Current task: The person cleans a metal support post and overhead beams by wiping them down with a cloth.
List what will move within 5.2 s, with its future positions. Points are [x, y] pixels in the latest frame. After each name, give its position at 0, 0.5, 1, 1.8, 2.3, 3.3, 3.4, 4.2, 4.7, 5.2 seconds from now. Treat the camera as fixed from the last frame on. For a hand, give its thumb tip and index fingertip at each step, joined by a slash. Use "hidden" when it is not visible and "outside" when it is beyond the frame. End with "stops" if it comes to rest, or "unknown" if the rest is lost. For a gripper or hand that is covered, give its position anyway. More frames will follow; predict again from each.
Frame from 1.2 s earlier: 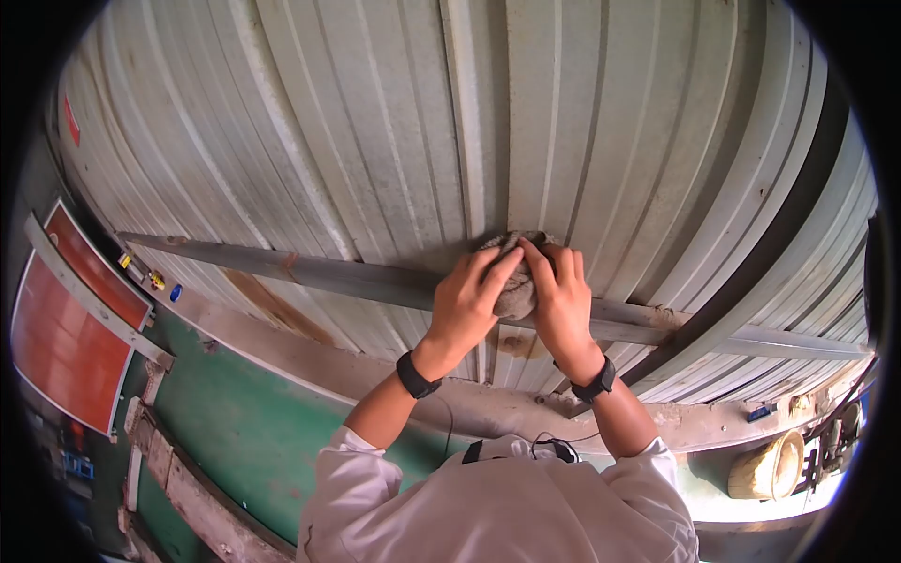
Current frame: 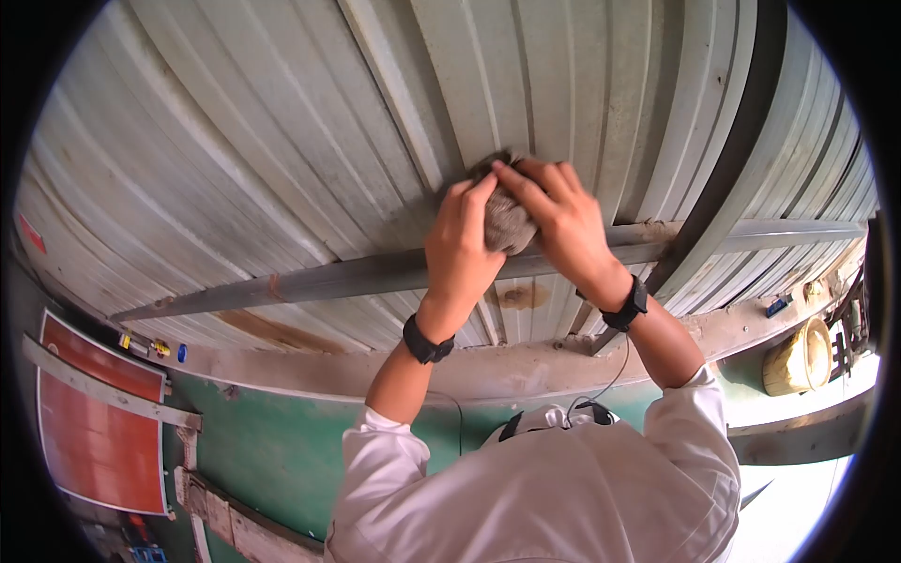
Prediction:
gray-brown cleaning cloth: [507, 211] [603, 249] [455, 279] [569, 292] [476, 303] [513, 316] [499, 319] [561, 314] [573, 308] [499, 338]
left hand: [492, 227]/[496, 177] [578, 278]/[591, 233] [435, 313]/[442, 258] [563, 306]/[567, 277] [490, 317]/[470, 287] [507, 323]/[508, 294] [495, 327]/[495, 300] [550, 326]/[556, 297] [563, 317]/[570, 294] [485, 357]/[497, 325]
right hand: [530, 206]/[502, 164] [612, 265]/[600, 222] [482, 295]/[455, 249] [576, 303]/[571, 271] [490, 319]/[480, 280] [524, 326]/[518, 292] [513, 332]/[502, 297] [562, 321]/[562, 294] [571, 314]/[576, 293] [509, 348]/[502, 316]

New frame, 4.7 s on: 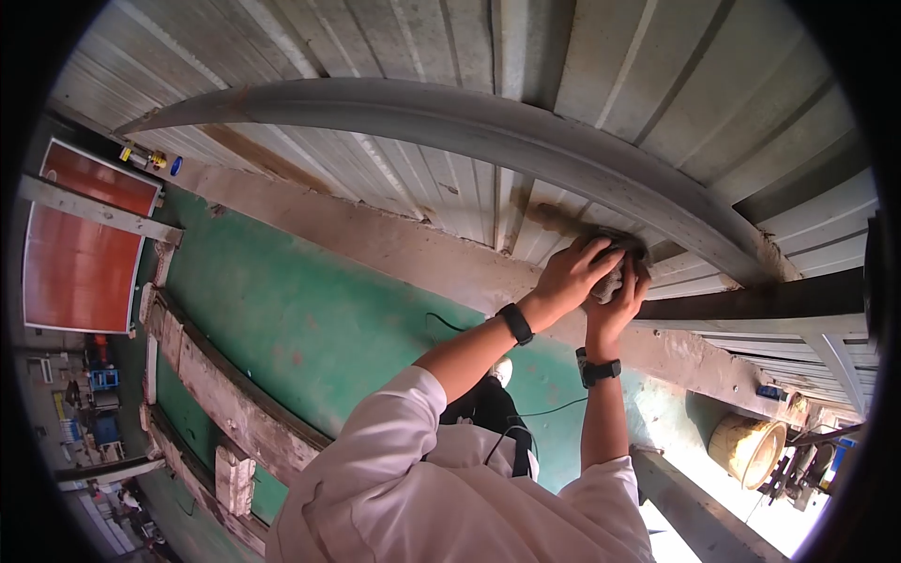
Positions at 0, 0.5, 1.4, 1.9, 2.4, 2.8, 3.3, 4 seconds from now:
gray-brown cleaning cloth: [612, 267] [509, 265] [374, 38] [272, 118] [295, 115] [390, 132] [378, 178] [416, 201]
left hand: [596, 272]/[620, 250] [479, 279]/[515, 248] [356, 70]/outside [268, 155]/[259, 103] [299, 142]/[284, 95] [384, 165]/[387, 118] [366, 195]/[355, 167] [403, 209]/[405, 187]
right hand: [605, 272]/[624, 251] [515, 284]/[528, 239] [405, 66]/outside [285, 128]/[269, 85] [307, 139]/[295, 88] [388, 154]/[392, 102] [378, 213]/[380, 175] [415, 227]/[419, 191]

